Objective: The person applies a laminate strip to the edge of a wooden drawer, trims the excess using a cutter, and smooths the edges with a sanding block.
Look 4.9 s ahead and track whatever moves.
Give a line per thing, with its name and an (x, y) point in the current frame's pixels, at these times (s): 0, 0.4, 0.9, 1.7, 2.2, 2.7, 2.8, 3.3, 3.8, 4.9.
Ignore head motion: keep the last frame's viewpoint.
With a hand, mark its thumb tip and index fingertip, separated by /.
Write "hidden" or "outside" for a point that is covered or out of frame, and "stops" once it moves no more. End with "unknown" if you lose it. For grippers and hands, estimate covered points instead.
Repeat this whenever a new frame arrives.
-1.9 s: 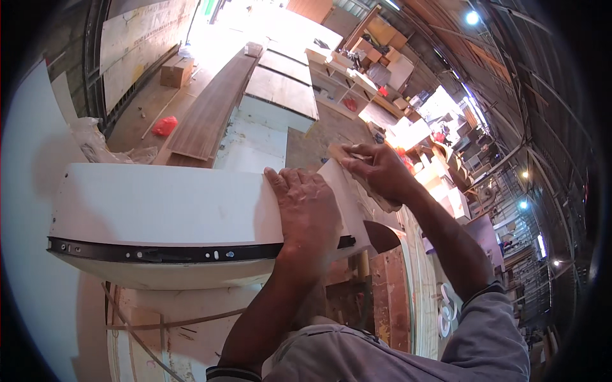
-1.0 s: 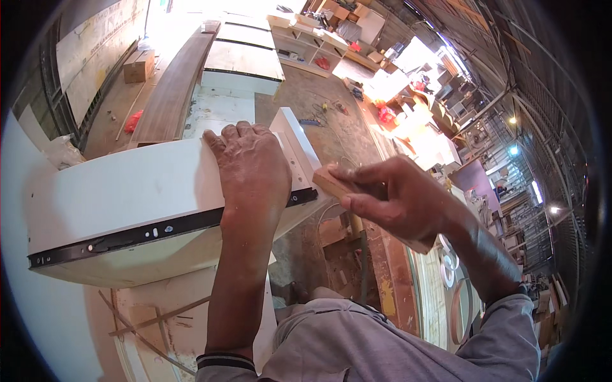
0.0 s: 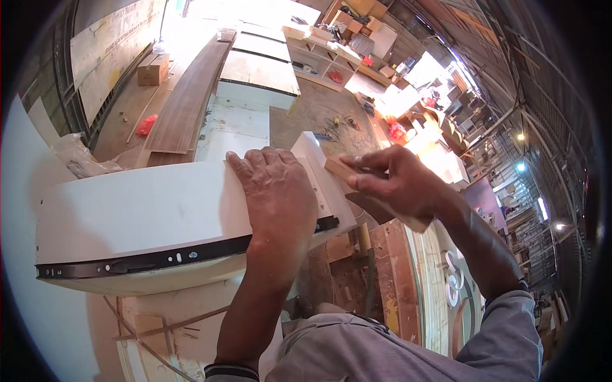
white wooden drawer with black rails: (186, 222) (185, 224) (177, 226) (299, 244) (221, 314) (229, 333) (227, 328) (201, 229) (181, 232) (270, 272)
wooden sanding block: (375, 193) (347, 140) (360, 183) (280, 188) (225, 221) (213, 247) (209, 228) (228, 119) (218, 200) (362, 128)
left hand: (288, 176)/(272, 155) (292, 167)/(276, 156) (288, 167)/(270, 157) (238, 208)/(207, 195) outside outside outside (215, 292)/(210, 281) (206, 262)/(198, 261) (177, 260)/(176, 285)
right hand: (353, 184)/(347, 161) (328, 133)/(326, 116) (338, 177)/(331, 155) (273, 179)/(269, 183) (214, 223)/(208, 229) (215, 258)/(199, 254) (208, 240)/(197, 230) (236, 140)/(223, 113) (236, 211)/(224, 185) (372, 151)/(339, 115)

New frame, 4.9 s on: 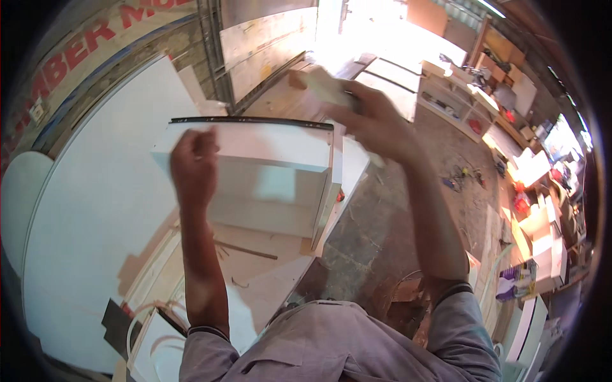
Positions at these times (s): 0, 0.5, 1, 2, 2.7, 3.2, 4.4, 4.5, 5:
white wooden drawer with black rails: (258, 177) (255, 170) (255, 167) (261, 169) (258, 166) (259, 163) (367, 174) (367, 174) hidden
wooden sanding block: (335, 103) (384, 191) (363, 179) (356, 169) (361, 211) (367, 165) (437, 230) (441, 225) (457, 220)
left hand: (213, 129)/(211, 146) (326, 132)/(312, 118) (325, 134)/(317, 122) (318, 138)/(317, 125) (320, 134)/(312, 120) (317, 135)/(309, 122) (323, 96)/(308, 98) (376, 101)/(359, 99) (473, 119)/(471, 118)
right hand: (325, 112)/(329, 98) (357, 185)/(368, 159) (344, 166)/(357, 154) (342, 155)/(351, 142) (343, 195)/(358, 182) (350, 152)/(358, 141) (434, 222)/(430, 221) (439, 216)/(438, 215) (455, 211)/(454, 217)

